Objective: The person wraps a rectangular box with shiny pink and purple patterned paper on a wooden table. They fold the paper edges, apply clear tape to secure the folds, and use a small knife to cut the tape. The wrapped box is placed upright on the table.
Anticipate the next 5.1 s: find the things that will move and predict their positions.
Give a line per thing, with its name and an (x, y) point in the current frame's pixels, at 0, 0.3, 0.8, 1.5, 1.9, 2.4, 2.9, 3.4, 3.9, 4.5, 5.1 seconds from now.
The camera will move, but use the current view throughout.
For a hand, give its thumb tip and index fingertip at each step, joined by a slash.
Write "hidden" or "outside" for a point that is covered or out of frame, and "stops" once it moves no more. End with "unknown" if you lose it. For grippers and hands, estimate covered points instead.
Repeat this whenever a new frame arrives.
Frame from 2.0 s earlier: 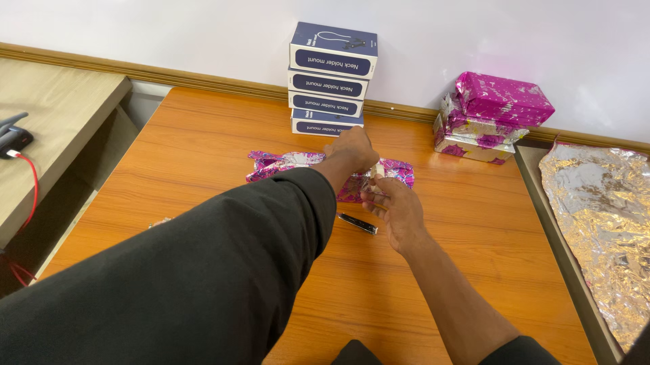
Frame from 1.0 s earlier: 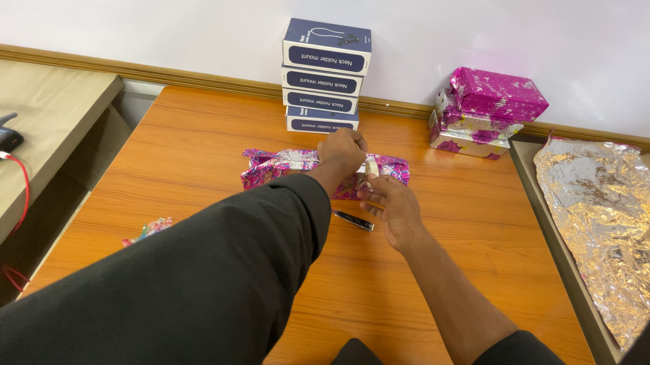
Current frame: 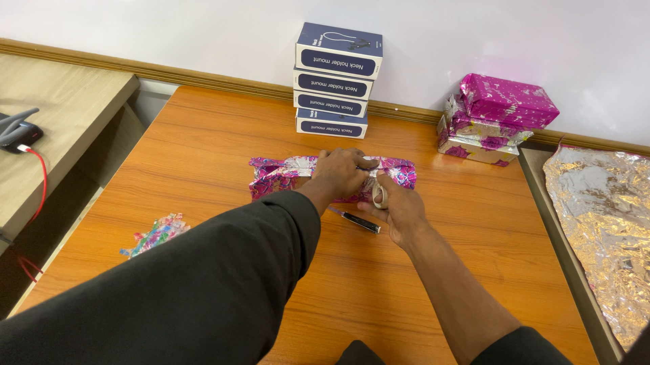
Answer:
small roll of clear tape: (379, 194) (379, 195) (376, 201) (373, 208) (374, 203) (373, 202) (373, 202) (372, 197) (367, 208) (364, 200) (355, 196)
small black-handled knife: (356, 220) (356, 220) (356, 220) (356, 220) (356, 220) (356, 220) (356, 220) (356, 220) (356, 220) (364, 237) (396, 217)
left hand: (365, 173)/(375, 165) (360, 163)/(374, 165) (362, 163)/(373, 168) (369, 183)/(374, 170) (378, 180)/(374, 171) (377, 181)/(374, 170) (376, 180)/(372, 174) (366, 199)/(367, 174) (368, 193)/(363, 195) (369, 189)/(364, 192) (360, 184)/(353, 187)
right hand: (382, 173)/(372, 189) (380, 178)/(376, 191) (379, 182)/(373, 195) (374, 190)/(370, 207) (376, 189)/(368, 204) (376, 193)/(370, 202) (377, 195)/(369, 202) (372, 207)/(367, 205) (364, 217)/(360, 210) (372, 254)/(369, 233) (392, 222)/(388, 217)

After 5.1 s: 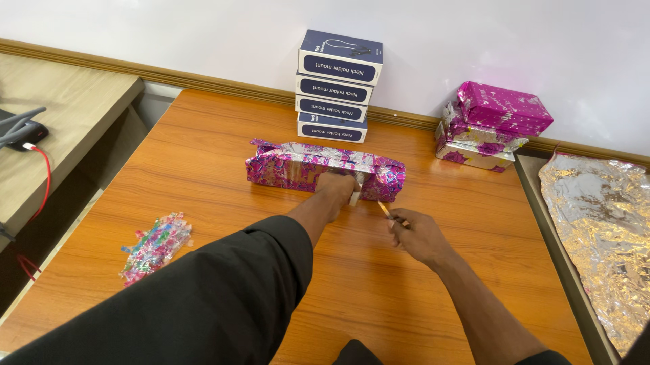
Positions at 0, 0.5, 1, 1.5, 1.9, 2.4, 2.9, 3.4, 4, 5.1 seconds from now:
small roll of clear tape: (354, 197) (349, 197) (352, 198) (352, 197) (352, 197) (351, 196) (354, 192) (352, 195) (353, 193) (336, 207)
small black-handled knife: (394, 217) (389, 194) (399, 195) (397, 190) (393, 189) (390, 190) (388, 200) (381, 215) (372, 236) (372, 236)
left hand: (359, 185)/(353, 188) (353, 186)/(348, 190) (355, 189)/(351, 190) (355, 187)/(349, 188) (355, 187)/(347, 189) (356, 184)/(348, 185) (360, 184)/(353, 182) (359, 184)/(353, 184) (358, 184)/(352, 184) (347, 197)/(338, 198)
right hand: (390, 223)/(386, 218) (381, 190)/(376, 181) (383, 184)/(375, 177) (383, 186)/(370, 176) (380, 190)/(366, 182) (376, 191)/(364, 184) (357, 212)/(370, 205) (357, 219)/(358, 205) (362, 176)/(367, 171) (361, 181)/(365, 170)

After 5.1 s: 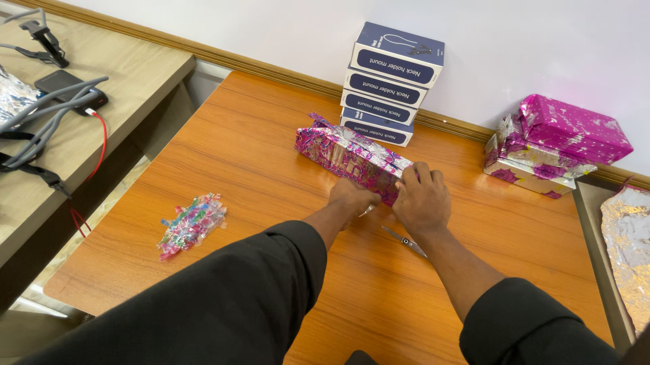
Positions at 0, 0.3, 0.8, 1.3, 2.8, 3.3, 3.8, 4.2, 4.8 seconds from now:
small roll of clear tape: (367, 209) (367, 206) (370, 203) (386, 211) (386, 217) (389, 208) stops
left hand: (380, 201)/(370, 200) (376, 199)/(370, 199) (375, 203)/(372, 196) (387, 216)/(380, 204) (388, 220)/(383, 209) (388, 213)/(385, 199) (385, 213)/(388, 199) (388, 215)/(388, 202) (394, 212)/(390, 197)
right hand: (398, 186)/(403, 175) (395, 188)/(403, 175) (413, 193)/(409, 180) (389, 216)/(387, 203) (390, 215)/(388, 215) (394, 206)/(393, 203) (397, 204)/(394, 205) (397, 207)/(395, 210) (397, 205)/(402, 200)

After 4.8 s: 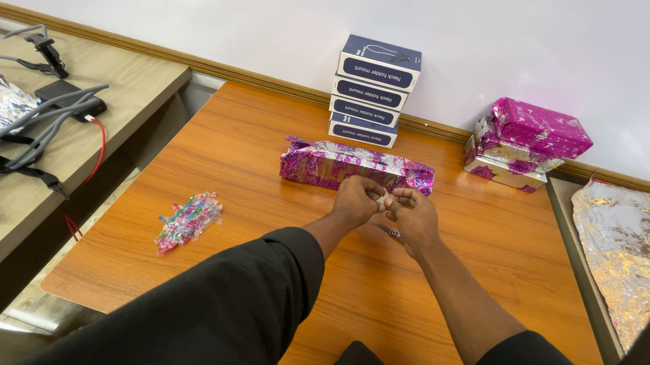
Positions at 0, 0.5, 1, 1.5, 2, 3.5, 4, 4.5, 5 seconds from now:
small roll of clear tape: (384, 202) (384, 207) (388, 209) (393, 200) (391, 203) (390, 205) (395, 212) (414, 216) (388, 218)
left hand: (386, 207)/(382, 194) (387, 210)/(383, 199) (390, 215)/(386, 204) (391, 207)/(391, 195) (390, 208)/(390, 196) (388, 208)/(380, 204) stops
right hand: (389, 201)/(393, 196) (389, 204)/(389, 200) (391, 209)/(391, 208) (400, 201)/(397, 200) (400, 203)/(402, 202) (390, 203)/(397, 196) (393, 210)/(400, 204) (403, 213)/(409, 208) (388, 223)/(384, 222)

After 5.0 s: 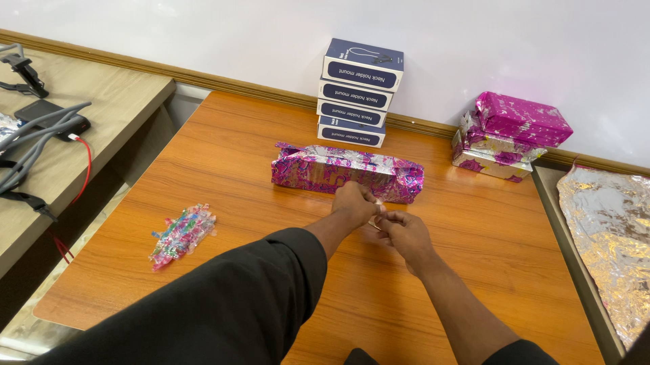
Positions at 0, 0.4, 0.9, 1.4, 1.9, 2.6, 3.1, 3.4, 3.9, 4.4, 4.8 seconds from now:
small roll of clear tape: (378, 215) (384, 211) (430, 234) (450, 249) (472, 250) stops
small black-handled knife: (389, 232) (394, 234) (400, 237) (401, 237) (411, 258) (426, 269) (432, 260) (443, 252) (459, 254) stops
left hand: (382, 209)/(371, 208) (381, 206)/(380, 211) (377, 222)/(375, 221) (376, 242)/(373, 233) (377, 250)/(382, 239) (394, 256)/(390, 252) (384, 247)/(385, 238) (383, 247)/(382, 235) (363, 210)/(362, 200) (354, 189)/(361, 151) (341, 194)/(345, 151)
right hand: (379, 220)/(376, 220) (377, 219)/(383, 216) (418, 241)/(426, 237) (433, 243)/(433, 235) (407, 263)/(407, 252) (415, 267)/(413, 260) (422, 262)/(426, 259) (434, 256)/(442, 252) (411, 213)/(416, 206) (371, 195)/(377, 163) (366, 211)/(376, 165)

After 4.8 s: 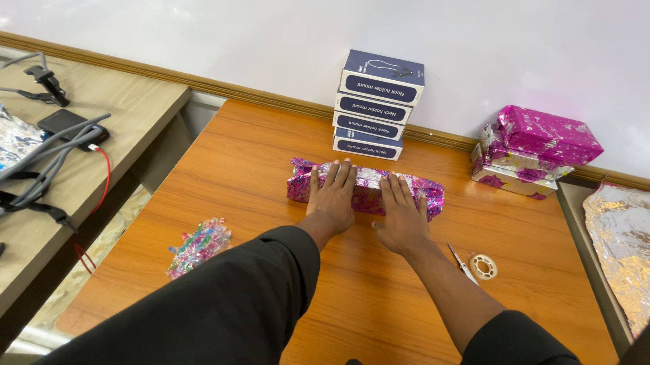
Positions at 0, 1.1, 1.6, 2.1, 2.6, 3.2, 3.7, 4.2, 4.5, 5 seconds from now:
long box wrapped in pink patterned foil: (365, 190) (373, 208) stops
left hand: (349, 208)/(354, 164) (294, 160)/(284, 153) (374, 219)/(392, 190) (372, 215)/(394, 193) (375, 215)/(394, 193) (379, 218)/(394, 192) (379, 231)/(393, 192) (376, 231)/(393, 193) (325, 209)/(341, 181) (316, 173)/(305, 168)
right hand: (374, 225)/(385, 178) (387, 217)/(388, 190) (444, 199)/(458, 197) (453, 203)/(462, 196) (406, 204)/(412, 189) (395, 229)/(401, 195) (396, 229)/(401, 195) (401, 227)/(402, 195) stops

